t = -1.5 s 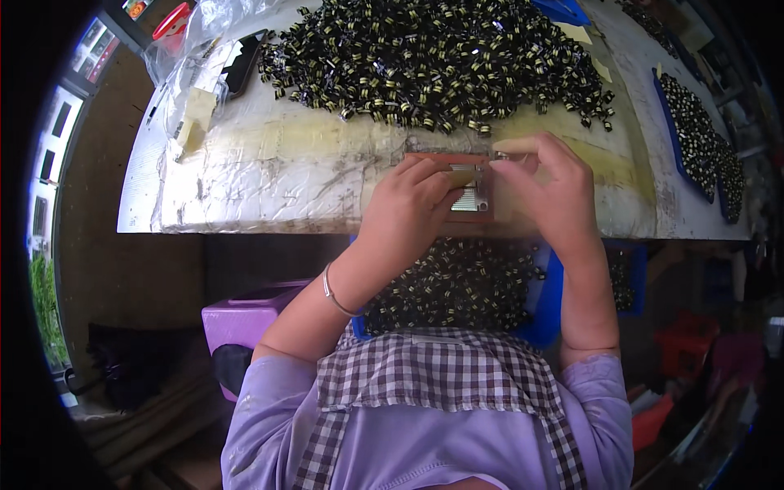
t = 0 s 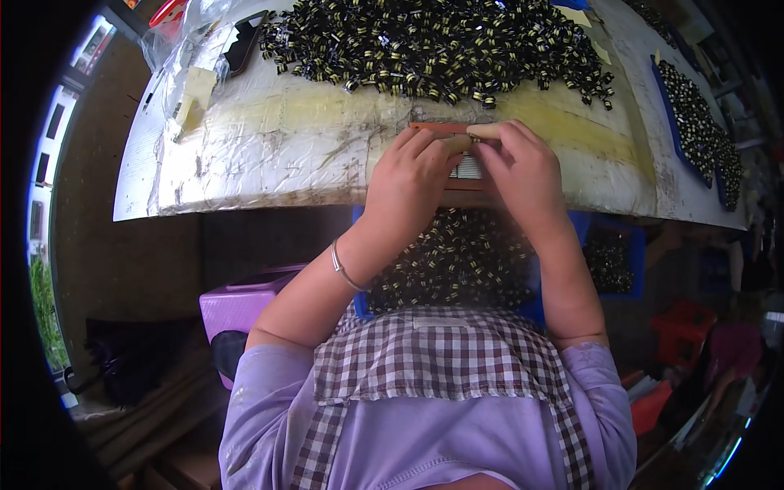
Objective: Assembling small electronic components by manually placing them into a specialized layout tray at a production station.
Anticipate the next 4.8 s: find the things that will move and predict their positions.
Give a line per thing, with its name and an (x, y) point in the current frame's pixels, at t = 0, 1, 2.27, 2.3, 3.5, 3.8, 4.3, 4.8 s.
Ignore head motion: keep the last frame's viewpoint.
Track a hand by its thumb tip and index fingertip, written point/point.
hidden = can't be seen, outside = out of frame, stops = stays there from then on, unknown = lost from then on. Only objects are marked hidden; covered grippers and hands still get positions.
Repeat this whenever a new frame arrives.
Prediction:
small black and yellow component: hidden hidden (461, 120) (461, 119) (463, 153) hidden hidden hidden
small black and yellow component: hidden hidden (487, 108) (483, 114) (482, 138) (477, 142) (471, 139) (470, 139)
left hand: (454, 159)/(459, 143) (452, 161)/(457, 147) (450, 124)/(450, 97) (454, 127)/(453, 100) (453, 160)/(461, 143) stops
right hand: (480, 147)/(481, 134) (480, 146)/(478, 130) (483, 109)/(496, 94) (481, 116)/(493, 101) (482, 147)/(474, 124) (483, 147)/(473, 125) (479, 145)/(476, 129) (476, 145)/(475, 132)

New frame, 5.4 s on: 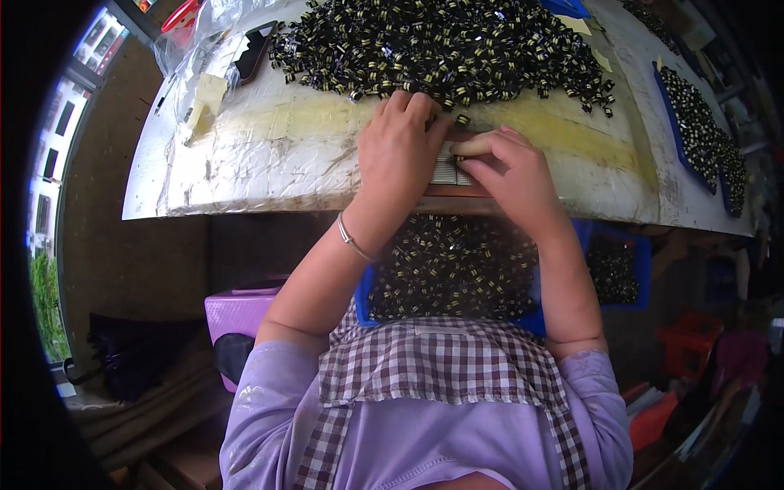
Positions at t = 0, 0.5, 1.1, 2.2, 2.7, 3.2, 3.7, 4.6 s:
small black and yellow component: (462, 120) (462, 120) (487, 130) (475, 143) (453, 160) (450, 158) hidden hidden
small black and yellow component: (430, 121) (410, 124) hidden hidden (448, 197) hidden hidden hidden
left hand: (443, 119)/(427, 116) (429, 140)/(431, 132) (454, 166)/(456, 152) (452, 164)/(466, 147) (441, 136)/(448, 117) (435, 124)/(431, 111) (450, 141)/(441, 133) (452, 130)/(450, 114)
right hand: (468, 162)/(466, 153) (465, 163)/(465, 154) (484, 136)/(483, 116) (478, 150)/(473, 131) (464, 165)/(463, 150) (463, 153)/(460, 139) (474, 122)/(471, 108) (481, 120)/(479, 106)

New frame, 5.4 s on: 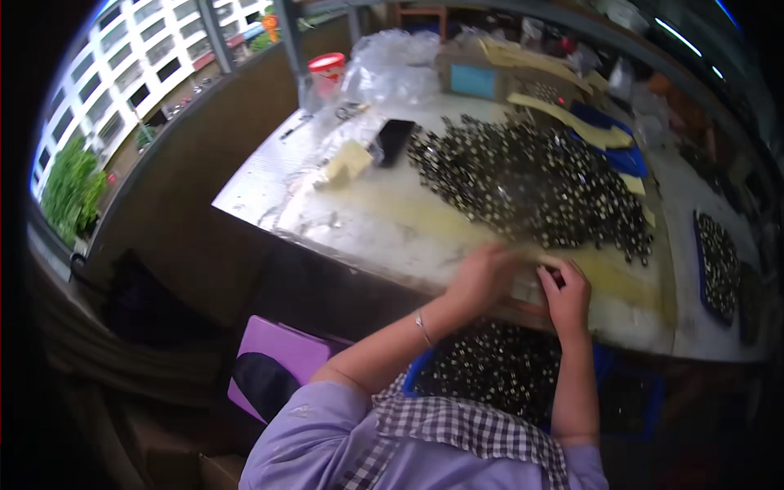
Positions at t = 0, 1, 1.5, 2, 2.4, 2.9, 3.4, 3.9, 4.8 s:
small black and yellow component: hidden (548, 279) (547, 282) (533, 284) (529, 284) hidden hidden hidden hidden
small black and yellow component: hidden hidden hidden (517, 237) (509, 257) hidden hidden hidden hidden
small black and yellow component: hidden hidden hidden hidden hidden hidden (553, 244) (538, 288) (528, 280)
left hand: (513, 268)/(518, 251) (532, 290)/(536, 282) (531, 293)/(536, 283) (509, 239)/(503, 230) (512, 266)/(509, 254) (525, 288)/(532, 277) (531, 287)/(539, 278) (507, 252)/(510, 242) (522, 278)/(514, 273)
right hand: (543, 272)/(546, 260) (552, 286)/(553, 274) (554, 287)/(552, 272) (537, 291)/(538, 278) (536, 292)/(538, 284) (548, 270)/(550, 260) (553, 254)/(562, 250) (541, 292)/(542, 279) (536, 291)/(539, 280)

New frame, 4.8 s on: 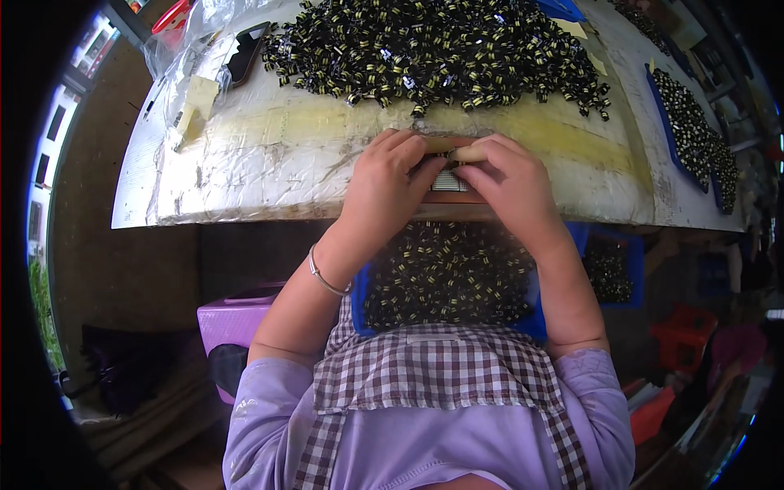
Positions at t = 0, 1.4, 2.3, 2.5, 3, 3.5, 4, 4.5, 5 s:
small black and yellow component: hidden (475, 148) (450, 164) (452, 162) (449, 162) hidden hidden hidden hidden
small black and yellow component: (419, 111) (419, 111) (435, 146) hidden hidden hidden hidden hidden hidden
small black and yellow component: hidden hidden hidden hidden hidden (471, 102) (492, 135) (478, 148) (456, 160)
left hand: (439, 160)/(426, 157) (459, 171)/(460, 160) (440, 152)/(445, 130) (439, 161)/(451, 138) unknown
right hand: (465, 172)/(465, 157) (482, 154)/(480, 139) (467, 169)/(464, 154) (465, 168)/(463, 155) (464, 167)/(460, 153) (466, 106)/(470, 91) (485, 141)/(487, 123) (484, 153)/(489, 139) (467, 166)/(465, 153)

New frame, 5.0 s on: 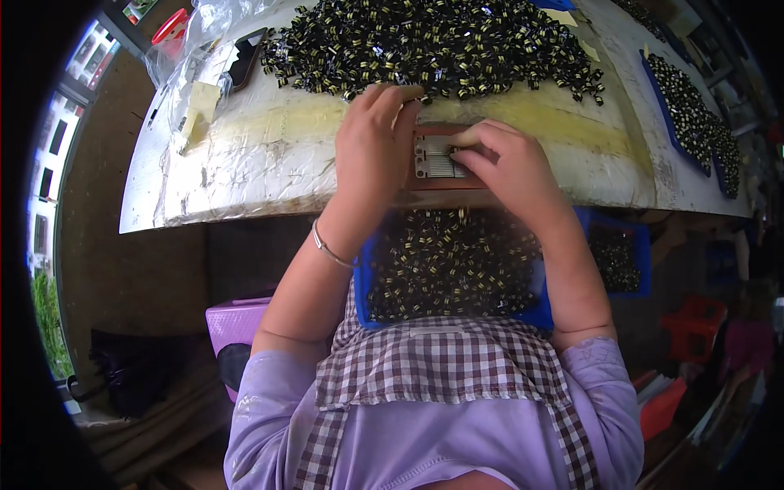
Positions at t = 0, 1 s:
left hand: (415, 104)/(414, 96) (451, 161)/(449, 153)
right hand: (462, 155)/(459, 142) (473, 113)/(477, 95)

